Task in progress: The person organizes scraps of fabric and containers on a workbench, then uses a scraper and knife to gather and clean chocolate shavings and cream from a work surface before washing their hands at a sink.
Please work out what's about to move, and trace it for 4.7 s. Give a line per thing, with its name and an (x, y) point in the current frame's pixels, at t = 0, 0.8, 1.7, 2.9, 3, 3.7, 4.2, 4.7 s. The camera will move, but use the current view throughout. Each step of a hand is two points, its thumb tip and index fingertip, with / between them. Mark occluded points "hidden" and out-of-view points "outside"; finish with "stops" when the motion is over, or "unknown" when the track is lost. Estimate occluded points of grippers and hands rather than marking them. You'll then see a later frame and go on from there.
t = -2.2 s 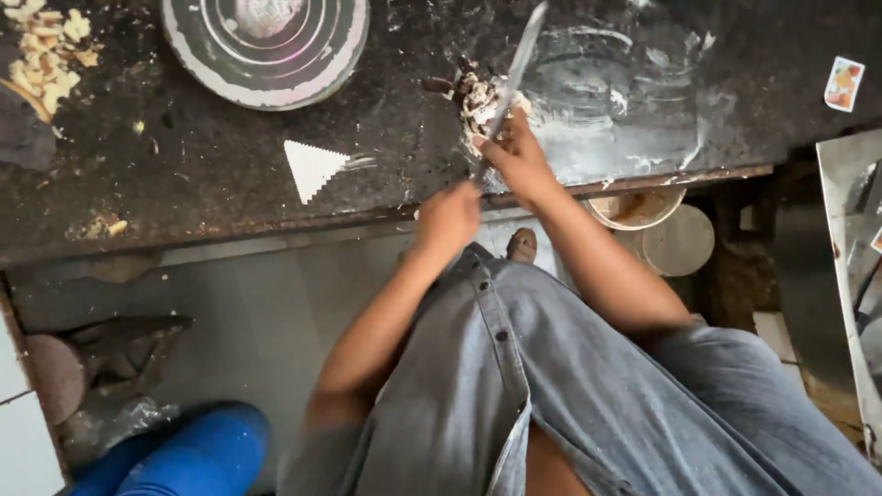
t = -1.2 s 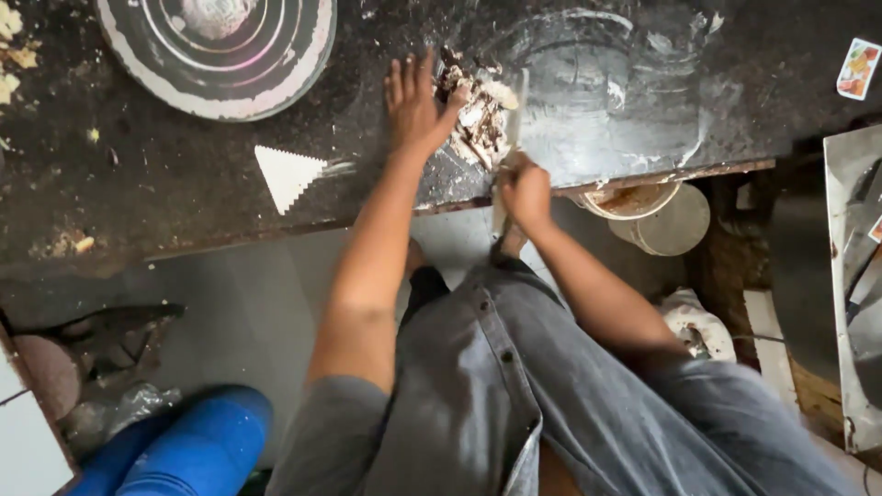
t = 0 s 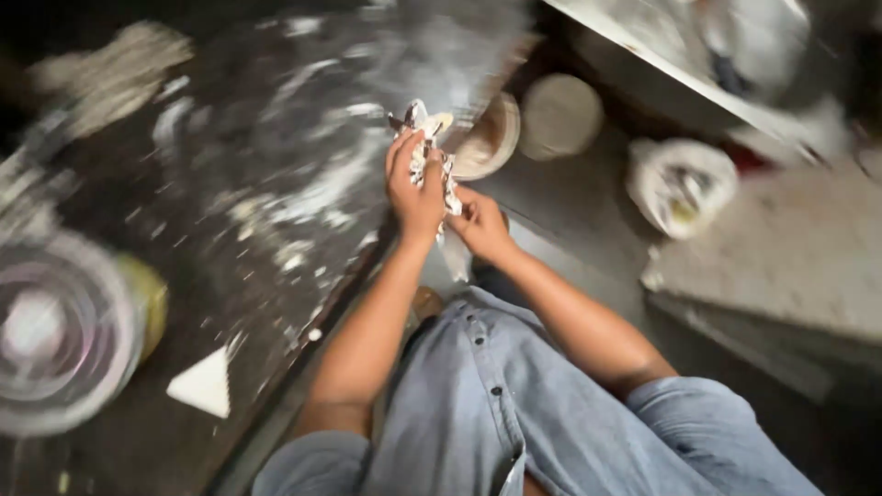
long flat metal spatula blade: (449, 227) (745, 244) (631, 231) (259, 240) (289, 238) (263, 237) (306, 342) (333, 316)
clump of chocolate shavings and cream: (430, 149) (798, 204) hidden hidden hidden hidden hidden hidden
left hand: (434, 154)/(423, 135) (746, 187)/(730, 185) (555, 210)/(559, 204) (234, 350)/(209, 355) (239, 347)/(214, 348) (332, 344)/(351, 331) (330, 327)/(339, 322) (316, 331)/(333, 319)
right hand: (445, 216)/(436, 194) (748, 231)/(750, 232) (640, 249)/(635, 237) (300, 209)/(293, 208) (331, 209)/(321, 209) (274, 241)/(270, 238) (339, 346)/(333, 344) (349, 325)/(344, 324)

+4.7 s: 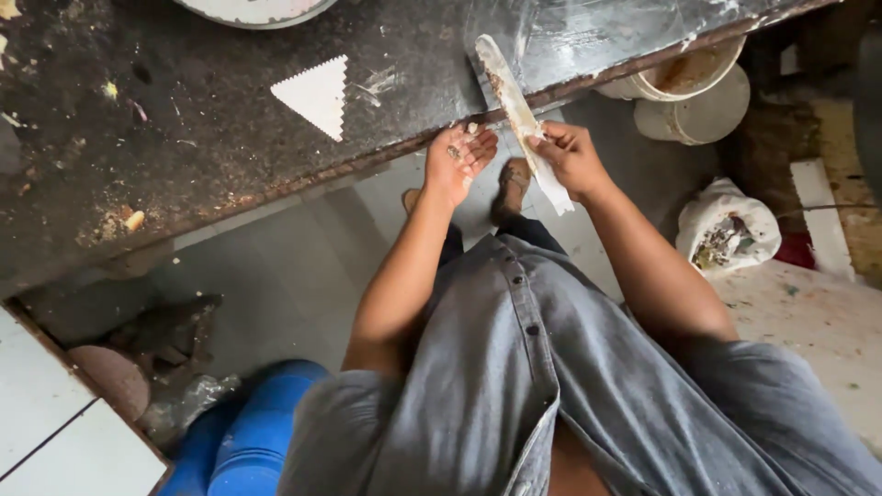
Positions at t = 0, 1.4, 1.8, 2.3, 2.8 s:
long flat metal spatula blade: (521, 121) outside outside outside outside
left hand: (461, 129)/(481, 130) outside (834, 249)/(827, 264) outside outside
right hand: (531, 141)/(522, 137) outside outside outside outside

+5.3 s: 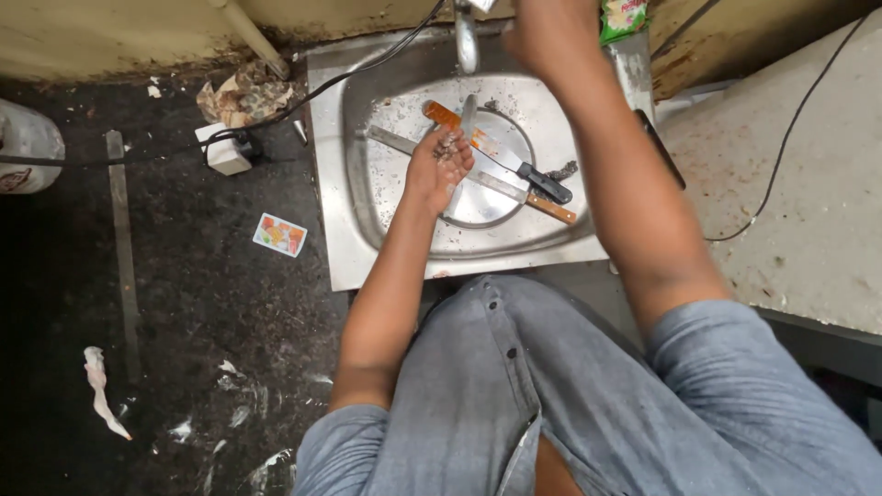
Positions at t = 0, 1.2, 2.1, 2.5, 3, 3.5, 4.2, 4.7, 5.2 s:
metal sink tap: (466, 30) (475, 61) (475, 61) (475, 61) (465, 21) outside hidden hidden hidden
left hand: (440, 125)/(457, 132) (439, 98)/(444, 109) (458, 133)/(460, 120) (442, 123)/(438, 121) unknown
right hand: (503, 43)/(518, 21) (457, 117)/(444, 123) (476, 134)/(480, 143) (468, 135)/(455, 133) (456, 87)/(438, 104) (436, 141)/(432, 156) outside outside outside

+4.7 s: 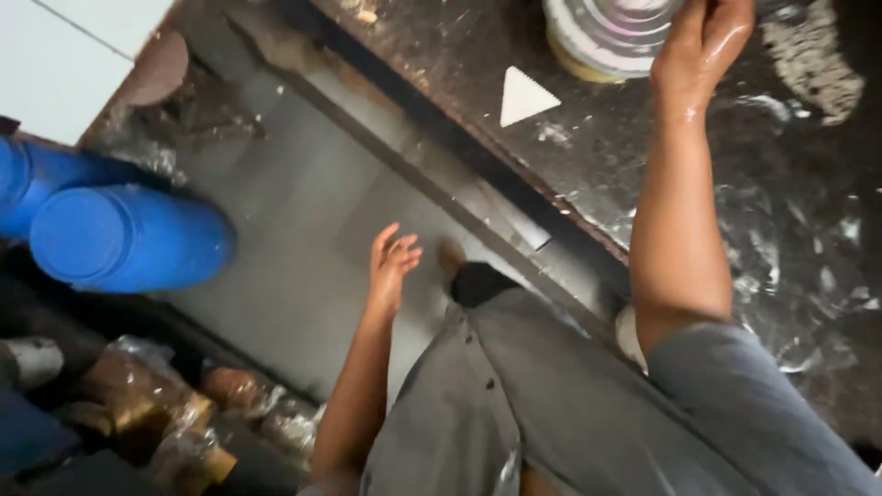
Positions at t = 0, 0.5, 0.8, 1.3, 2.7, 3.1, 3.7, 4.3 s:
round metal cake turntable: (616, 21) (616, 21) (616, 21) outside outside outside outside hidden
black and cream patterned rag: (813, 62) (813, 62) (813, 62) hidden hidden hidden (686, 310) (688, 238)
left hand: (401, 247)/(395, 227) (301, 95)/(302, 89) (316, 42)/(327, 43) outside (552, 117)/(594, 84) (504, 123)/(537, 97) (612, 178)/(648, 155) (711, 249)/(742, 221)
right hand: outside/(690, 7) outside outside (619, 72)/(623, 62) unknown

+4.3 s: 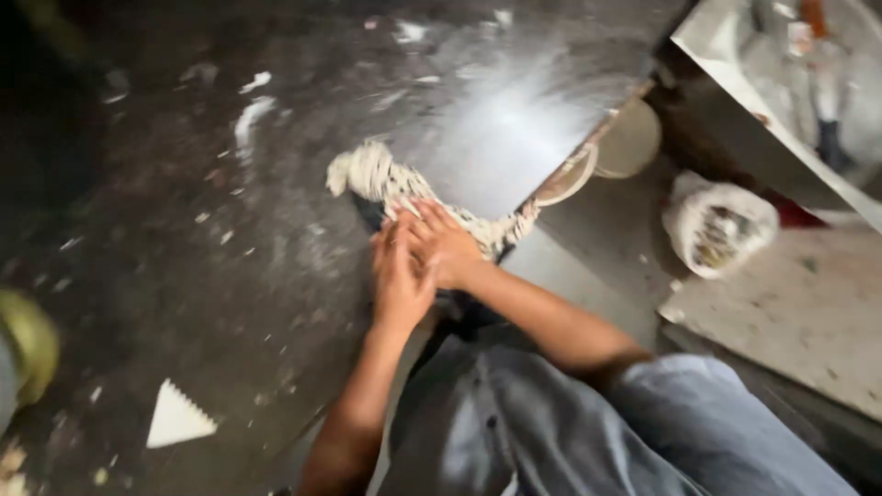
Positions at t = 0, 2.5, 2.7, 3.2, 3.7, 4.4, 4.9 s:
black and cream patterned rag: (420, 209) (228, 250) (281, 362) (320, 303) (379, 204) (474, 44) (554, 92)
left hand: (437, 256)/(405, 216) (363, 324)/(319, 323) (319, 416)/(299, 407) (401, 330)/(368, 329) (442, 258)/(364, 257) (440, 262)/(356, 265) (428, 253)/(366, 258)
right hand: (408, 264)/(394, 223) (227, 239)/(224, 235) (380, 309)/(344, 300) (327, 255)/(298, 244) unknown

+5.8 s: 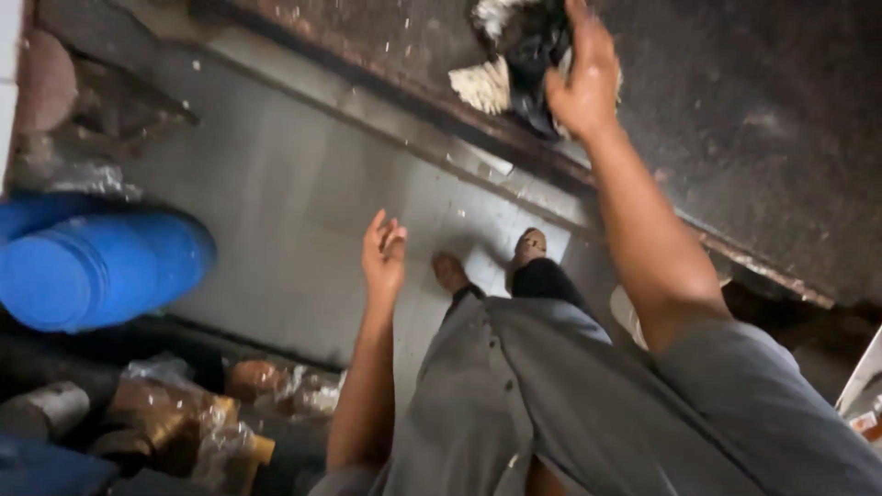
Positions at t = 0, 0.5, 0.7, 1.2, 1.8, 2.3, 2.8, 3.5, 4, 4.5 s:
black and cream patterned rag: (524, 62) (501, 66) outside outside outside outside outside outside (521, 267) (297, 483)
left hand: (400, 233)/(382, 213) (531, 56)/(503, 23) (537, 37)/outside (525, 55)/(491, 21) (517, 41)/(481, 9) (518, 44)/(481, 14) (616, 96)/(590, 62) (607, 86)/(558, 55) (507, 269)/(465, 277) (275, 495)/(276, 467)
right hand: (537, 68)/(561, 5) (529, 92)/(520, 63) outside outside outside (684, 18)/outside (866, 138)/outside outside (513, 246)/(486, 236) outside/(253, 469)

